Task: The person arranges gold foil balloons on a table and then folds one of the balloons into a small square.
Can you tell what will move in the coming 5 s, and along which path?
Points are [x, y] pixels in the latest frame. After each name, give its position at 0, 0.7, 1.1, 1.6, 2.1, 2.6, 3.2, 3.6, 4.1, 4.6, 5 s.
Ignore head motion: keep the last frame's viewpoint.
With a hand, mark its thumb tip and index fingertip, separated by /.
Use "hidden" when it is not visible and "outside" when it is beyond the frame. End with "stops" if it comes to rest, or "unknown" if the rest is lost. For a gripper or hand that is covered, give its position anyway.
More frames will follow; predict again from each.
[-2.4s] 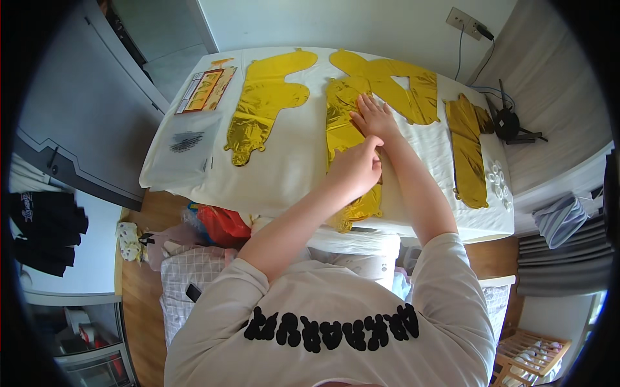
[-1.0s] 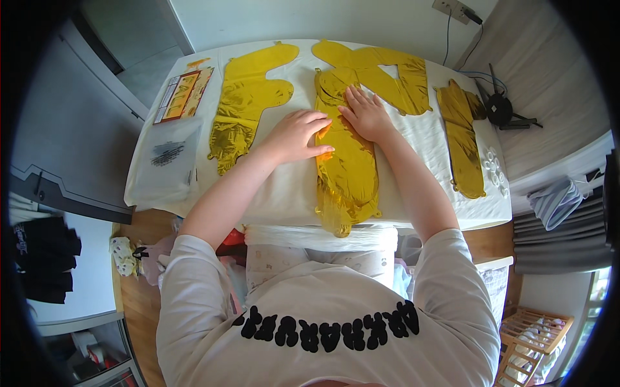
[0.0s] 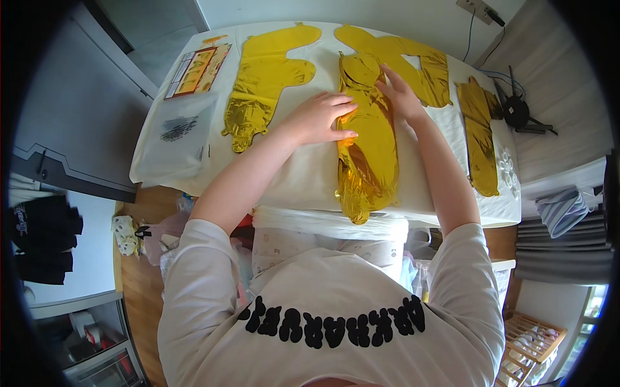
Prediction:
left hand: [351, 136]/[354, 105] [353, 137]/[357, 105] [352, 144]/[357, 105] [348, 155]/[359, 107] unknown
right hand: [378, 83]/[384, 65] [352, 182]/[343, 172] [351, 184]/[350, 177] [350, 189]/[349, 181] [345, 183]/[346, 178] [345, 186]/[346, 180] [343, 193]/[345, 180] [352, 169]/[348, 159] [354, 165]/[345, 145] [351, 167]/[340, 150] [347, 168]/[334, 149]

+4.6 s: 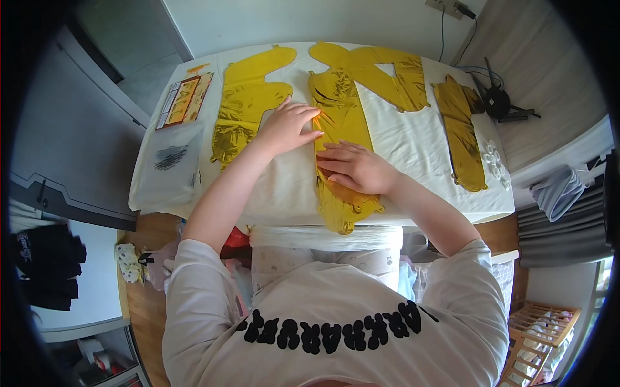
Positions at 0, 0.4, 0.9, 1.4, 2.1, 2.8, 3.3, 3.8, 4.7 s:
left hand: [320, 132]/[318, 112] [315, 133]/[313, 107] [316, 135]/[313, 100] [311, 148]/[312, 98] [315, 129]/[306, 95] [336, 139]/[351, 127] [342, 144]/[354, 128] stops

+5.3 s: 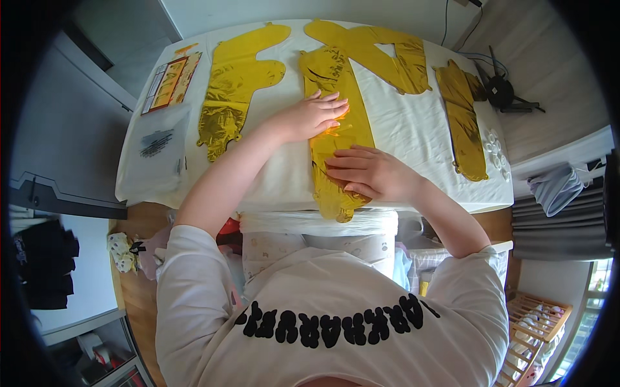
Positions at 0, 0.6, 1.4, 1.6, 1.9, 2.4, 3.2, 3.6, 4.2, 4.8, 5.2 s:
long gold foil balloon with red dots: [340, 129] [339, 125] [339, 142] [339, 147] [341, 155] [342, 159] [344, 133] [344, 130] [345, 137] [345, 167] [344, 167]
left hand: [337, 125]/[347, 108] [314, 212]/[335, 142] [311, 204]/[336, 179] [313, 198]/[332, 185] [312, 207]/[332, 194] [308, 213]/[334, 200] [325, 148]/[323, 145] [315, 178]/[305, 122] [317, 186]/[308, 135] [309, 193]/[326, 175] [308, 196]/[324, 174]
right hand: [348, 189]/[331, 172] [351, 170]/[333, 162] [381, 179]/[372, 168] [381, 194]/[371, 177] [374, 208]/[369, 186] [375, 206]/[364, 198] [369, 169]/[371, 166] [369, 162]/[371, 161] [374, 175]/[380, 170] [374, 209]/[372, 201] [370, 208]/[369, 200]

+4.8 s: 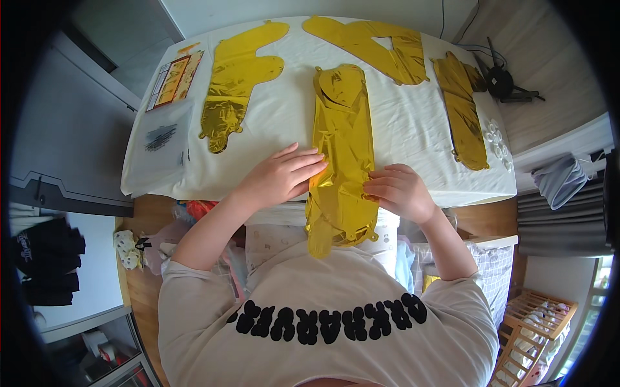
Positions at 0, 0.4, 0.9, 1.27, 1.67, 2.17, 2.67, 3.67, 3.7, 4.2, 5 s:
long gold foil balloon with red dots: [343, 157] [342, 156] [341, 157] [342, 158] [343, 156] [343, 122] stops
left hand: [308, 183]/[324, 164] [308, 186]/[323, 163] [309, 190]/[321, 171] [306, 191]/[321, 172] [311, 185]/[325, 172] [320, 165]/[313, 142] [316, 166]/[295, 111] [340, 196]/[341, 163] [344, 203]/[346, 166] [342, 206]/[347, 167] [336, 208]/[345, 163]
right hand: [374, 199]/[370, 189] [369, 197]/[367, 188] [377, 197]/[365, 189] [376, 196]/[366, 189] [380, 190]/[365, 176] [369, 151]/[370, 147] [366, 149]/[369, 141] [368, 148]/[371, 135] [368, 148]/[371, 135] [374, 177]/[383, 143] [368, 194]/[364, 179]

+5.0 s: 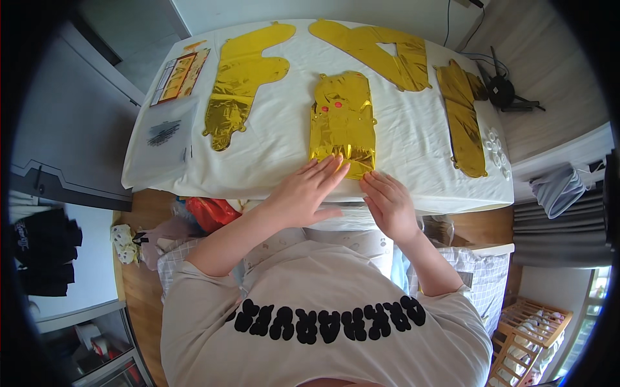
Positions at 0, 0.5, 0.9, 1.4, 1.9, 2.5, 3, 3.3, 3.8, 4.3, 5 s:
long gold foil balloon with red dots: [342, 126] [341, 124] [343, 125] [343, 126] [343, 125] [342, 124] [343, 125] [342, 125] [344, 127] [347, 140] [350, 144]
left hand: [336, 210]/[345, 166] [310, 145]/[303, 112] [313, 152]/[310, 117] [320, 151]/[319, 111] [321, 151]/[323, 115] [318, 152]/[320, 115] [319, 151]/[320, 116] [320, 152]/[320, 116] [320, 148]/[321, 116] [312, 193]/[323, 130] [319, 195]/[325, 147]
right hand: [367, 197]/[364, 183] [367, 139]/[371, 119] [356, 140]/[367, 111] [358, 140]/[367, 113] [358, 141]/[368, 112] [359, 141]/[369, 110] [350, 121]/[363, 98] [348, 122]/[362, 95] [364, 190]/[367, 151] [374, 198]/[364, 173] [378, 192]/[379, 179]

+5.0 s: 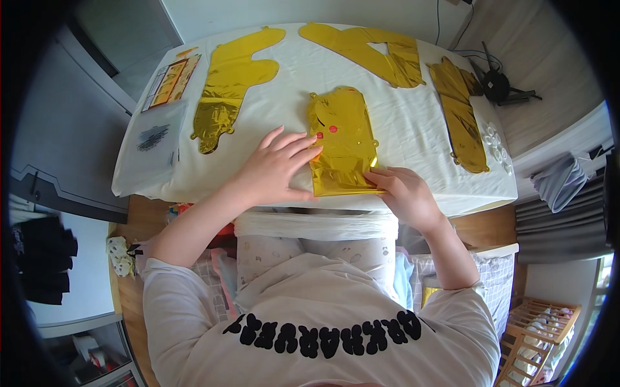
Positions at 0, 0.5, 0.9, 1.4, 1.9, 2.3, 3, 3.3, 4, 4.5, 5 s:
long gold foil balloon with red dots: [343, 142] [345, 148] [344, 146] [343, 152] [345, 143] [346, 134] [347, 131] stops
left hand: [312, 198]/[317, 147] [307, 173]/[318, 154] [302, 175]/[319, 153] [301, 173]/[319, 152] [304, 170]/[316, 153] [317, 158]/[314, 152] [320, 147]/[302, 154] [319, 146]/[303, 152] [309, 141]/[298, 129] [312, 155]/[299, 136] [310, 150]/[300, 143]
right hand: [375, 192]/[375, 178] [375, 186]/[374, 163] [377, 181]/[373, 164] [375, 179]/[371, 155] [374, 173]/[374, 160] [371, 154]/[377, 156] [370, 161]/[375, 134] [374, 157]/[383, 121] [372, 150]/[384, 113] stops

